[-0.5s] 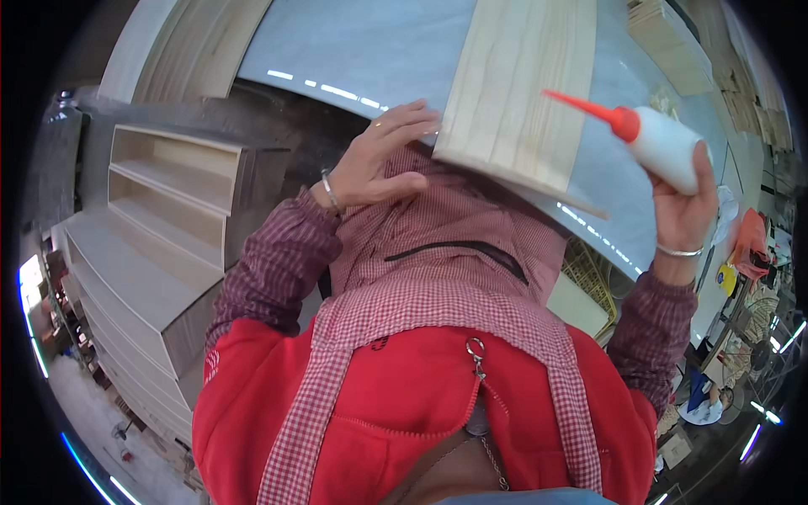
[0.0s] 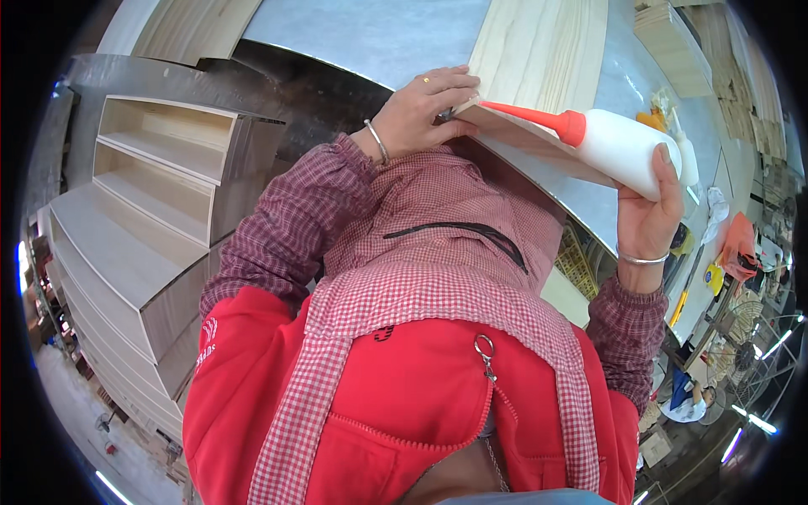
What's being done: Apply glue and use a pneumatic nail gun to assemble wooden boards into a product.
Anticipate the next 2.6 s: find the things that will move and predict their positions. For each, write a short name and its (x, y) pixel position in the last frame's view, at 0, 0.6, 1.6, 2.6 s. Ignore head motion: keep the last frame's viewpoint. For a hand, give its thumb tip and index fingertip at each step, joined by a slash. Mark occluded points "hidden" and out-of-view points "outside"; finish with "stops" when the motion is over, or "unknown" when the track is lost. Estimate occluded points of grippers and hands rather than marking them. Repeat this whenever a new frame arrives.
white glue bottle with red nozzle: (621, 149) (624, 152) (668, 234) (682, 218)
light wooden board assembly with upright end panel: (540, 66) (536, 69) (538, 96) (566, 89)
left hand: (465, 127)/(482, 96) (464, 125)/(476, 97) (457, 131)/(470, 102) (435, 152)/(456, 121)
right hand: (658, 152)/(644, 133) (659, 151)/(651, 134) (692, 242)/(688, 230) (701, 244)/(690, 224)

